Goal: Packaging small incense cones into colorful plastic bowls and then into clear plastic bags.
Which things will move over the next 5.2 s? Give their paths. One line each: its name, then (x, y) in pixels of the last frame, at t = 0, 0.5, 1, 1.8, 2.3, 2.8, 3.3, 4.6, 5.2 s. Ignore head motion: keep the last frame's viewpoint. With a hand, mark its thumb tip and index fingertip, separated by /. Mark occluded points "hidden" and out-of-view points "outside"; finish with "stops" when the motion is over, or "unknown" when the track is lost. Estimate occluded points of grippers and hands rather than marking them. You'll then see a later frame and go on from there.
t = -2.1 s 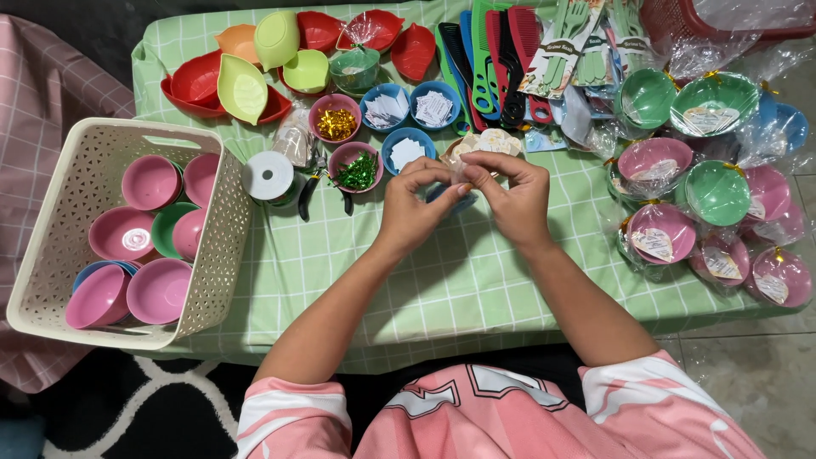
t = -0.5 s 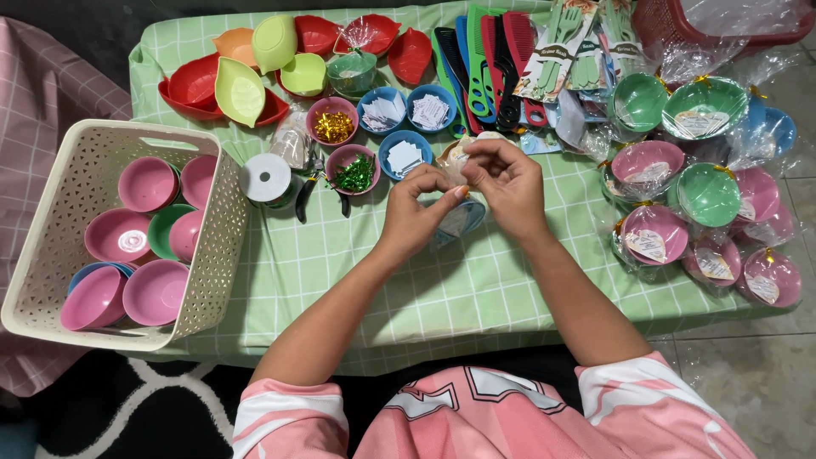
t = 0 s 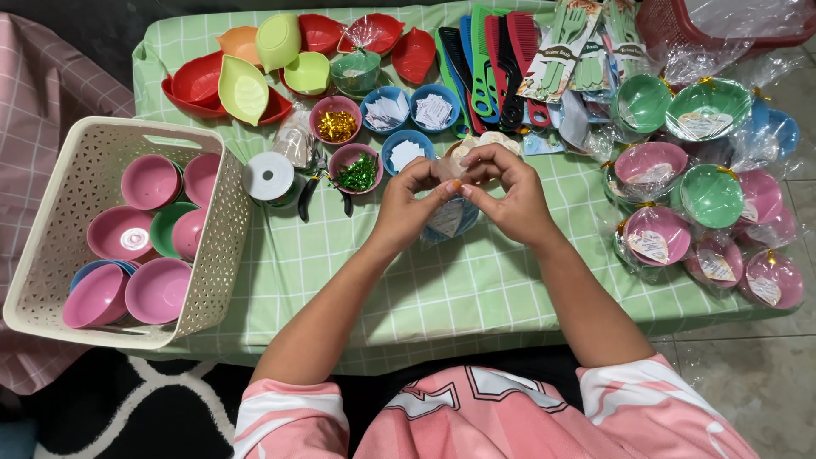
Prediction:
blue bowl in clear bag with gold twist tie: (450, 214) (445, 221) (447, 228) (453, 236) (452, 223) (448, 212) (449, 206) (450, 229) (453, 222)
left hand: (458, 182)/(450, 186) (460, 186)/(452, 188) (463, 188)/(457, 193) (467, 205)/(466, 207) (465, 206)/(463, 201) (460, 188)/(447, 170) (456, 184)/(443, 160) (444, 181)/(442, 177) (425, 170)/(423, 162)
right hand: (459, 189)/(463, 162) (464, 192)/(474, 158) (465, 202)/(476, 158) (468, 206)/(490, 166) (469, 211)/(485, 168) (463, 184)/(473, 161) (469, 180)/(473, 157) (435, 205)/(448, 208) (451, 191)/(449, 191)

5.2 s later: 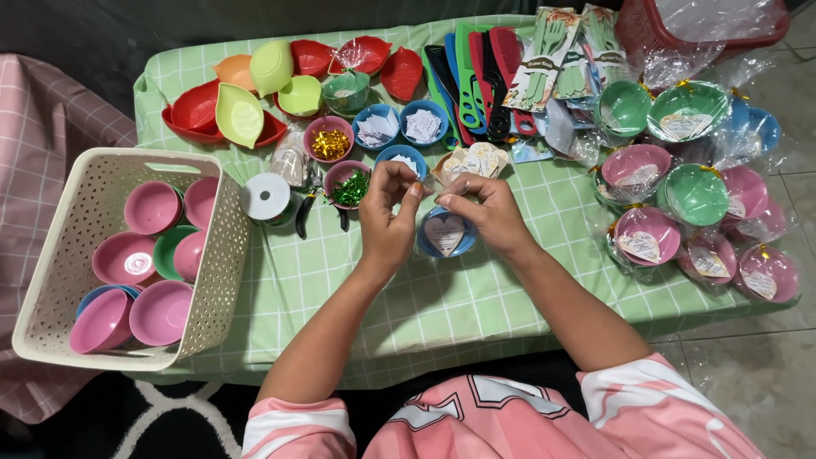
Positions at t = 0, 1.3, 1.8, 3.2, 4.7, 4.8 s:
blue bowl in clear bag with gold twist tie: (446, 232) (567, 200) (572, 206) stops
left hand: (415, 183)/(413, 176) (483, 239)/(483, 217) (482, 245)/(481, 227) (481, 247)/(481, 231) (366, 152)/(367, 151) (364, 149)/(366, 149)
right hand: (442, 202)/(440, 202) (535, 222)/(539, 213) (751, 1)/outside (740, 23)/(736, 32) (451, 186)/(452, 164) (439, 184)/(441, 162)

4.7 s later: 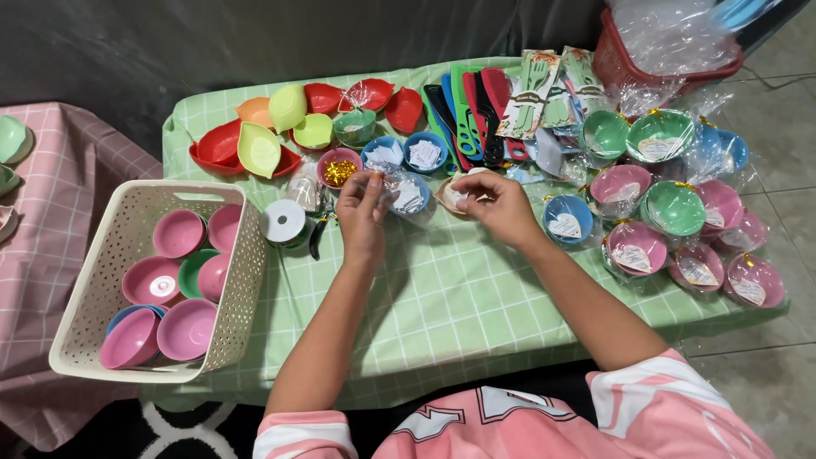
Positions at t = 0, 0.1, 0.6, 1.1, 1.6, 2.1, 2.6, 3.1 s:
empty clear plastic bag: (414, 198) (413, 201) (438, 228) (428, 237) (430, 238) (451, 240) (455, 263) (466, 264)
left hand: (376, 175)/(377, 174) (374, 172)/(376, 172) (425, 202)/(391, 168) (413, 186)/(371, 153) (395, 184)/(380, 162) (444, 213)/(437, 202) (451, 215)/(444, 206) (250, 198)/(245, 191)
right hand: (454, 204)/(455, 184) (443, 201)/(445, 182) (447, 198)/(447, 194) (445, 211)/(446, 206) (453, 215)/(453, 173) (459, 190)/(466, 176) (453, 200)/(459, 199) (448, 208)/(454, 218)

